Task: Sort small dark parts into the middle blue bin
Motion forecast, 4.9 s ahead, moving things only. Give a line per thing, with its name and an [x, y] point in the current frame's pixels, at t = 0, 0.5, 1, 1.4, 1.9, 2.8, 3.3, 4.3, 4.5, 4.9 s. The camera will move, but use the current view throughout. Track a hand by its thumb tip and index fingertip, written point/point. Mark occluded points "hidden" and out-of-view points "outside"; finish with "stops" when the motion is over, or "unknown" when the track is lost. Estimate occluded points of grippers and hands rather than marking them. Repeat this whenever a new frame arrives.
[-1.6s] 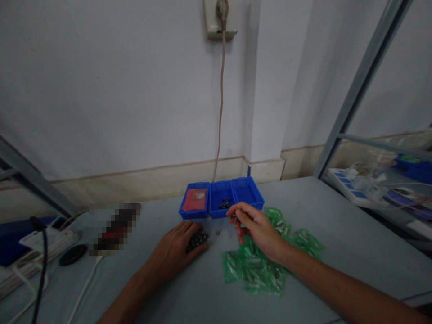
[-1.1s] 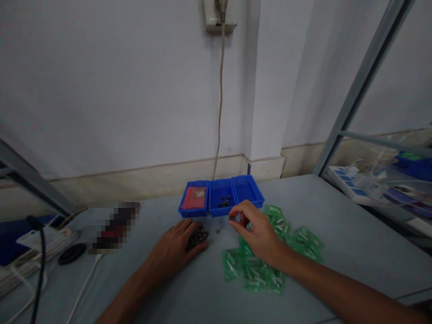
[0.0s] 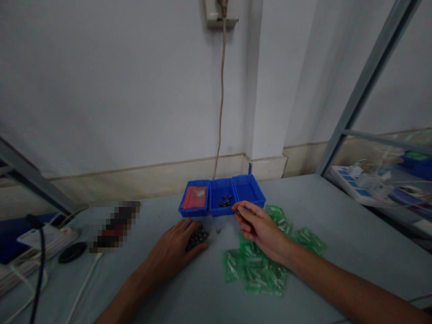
small dark metal part: [236, 211] [233, 219] [238, 208] hidden hidden hidden hidden hidden hidden hidden
small dark metal part: [218, 230] [218, 230] [218, 230] [218, 230] [218, 232] [229, 219] stops
right hand: [236, 209]/[233, 211] [230, 222]/[231, 219] [240, 210]/[235, 206] [235, 217]/[227, 205] [227, 241]/[215, 235] [232, 221]/[228, 222] [233, 218]/[230, 220] stops

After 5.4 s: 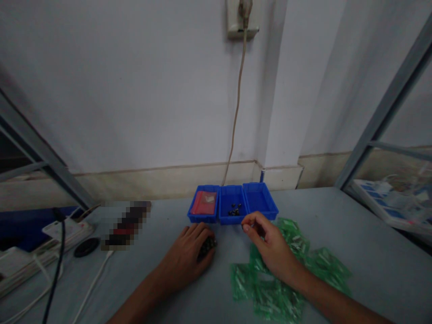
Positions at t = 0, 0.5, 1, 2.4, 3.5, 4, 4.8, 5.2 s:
right hand: [245, 226]/[243, 229] [244, 223]/[243, 227] [244, 223]/[243, 227] [248, 215]/[248, 224] [248, 214]/[245, 220] [248, 215]/[245, 221] [243, 222]/[242, 220] [245, 221]/[242, 225]

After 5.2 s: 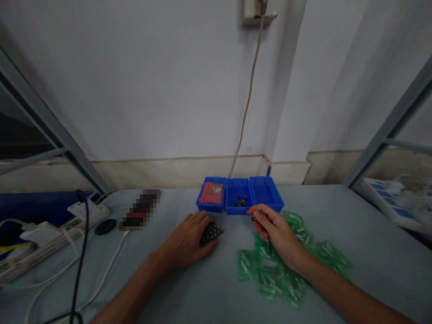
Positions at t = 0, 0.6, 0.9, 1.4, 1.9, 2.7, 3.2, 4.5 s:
left hand: [216, 242]/[215, 228] [220, 244]/[213, 227] [220, 243]/[214, 228] [223, 244]/[213, 229] [213, 246]/[205, 227] [207, 247]/[202, 229] [197, 247]/[199, 228] [216, 245]/[214, 226]

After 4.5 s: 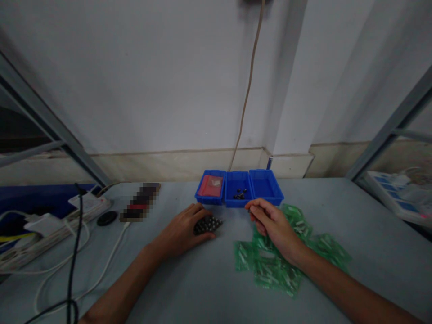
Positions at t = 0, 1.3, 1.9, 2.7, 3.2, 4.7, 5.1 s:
left hand: [215, 236]/[213, 218] [216, 233]/[215, 220] [215, 232]/[214, 219] [214, 235]/[210, 219] [214, 235]/[207, 219] [210, 221]/[205, 214] [210, 221]/[205, 215]
right hand: [249, 205]/[247, 209] [247, 207]/[245, 212] [248, 207]/[245, 212] [247, 207]/[245, 212] [248, 207]/[246, 208] [248, 208]/[250, 207] [252, 205]/[255, 220]

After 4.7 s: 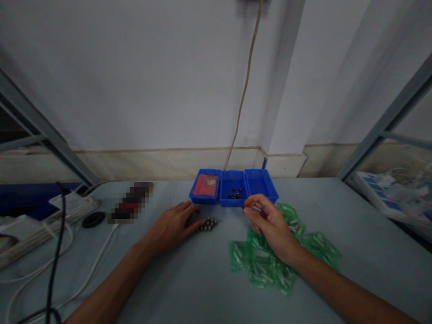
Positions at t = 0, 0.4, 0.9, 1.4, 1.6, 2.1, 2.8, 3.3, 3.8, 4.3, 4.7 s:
small dark metal part: [244, 209] [248, 211] [250, 208] [241, 213] [236, 219] [240, 215] [243, 210] [241, 214] [242, 212] stops
left hand: [205, 221]/[200, 214] [204, 221]/[200, 215] [205, 221]/[201, 215] [205, 221]/[200, 216] [206, 221]/[201, 215] [202, 218]/[201, 215] [203, 217]/[202, 216] [212, 234]/[207, 217] [211, 230]/[210, 221] stops
right hand: [244, 208]/[246, 207] [248, 204]/[250, 220] [252, 201]/[251, 214] [241, 216]/[243, 216] [234, 222]/[238, 220] [242, 211]/[242, 219] [243, 209]/[245, 212] [243, 209]/[241, 209] [244, 207]/[241, 208] [245, 206]/[242, 209] [247, 205]/[242, 209]

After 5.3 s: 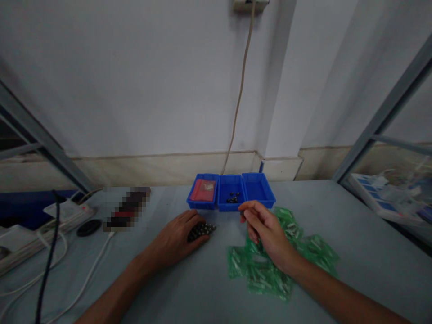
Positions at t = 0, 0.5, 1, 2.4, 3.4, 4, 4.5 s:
small dark metal part: [242, 213] [243, 213] [242, 217] [237, 230] hidden hidden hidden
small dark metal part: [214, 228] [214, 228] [214, 228] [214, 228] [214, 228] [213, 227] [235, 216]
right hand: [244, 210]/[240, 211] [247, 211]/[241, 211] [244, 213]/[238, 212] [230, 235]/[234, 230] [237, 221]/[232, 200] [223, 247]/[214, 232] [236, 220]/[238, 218]

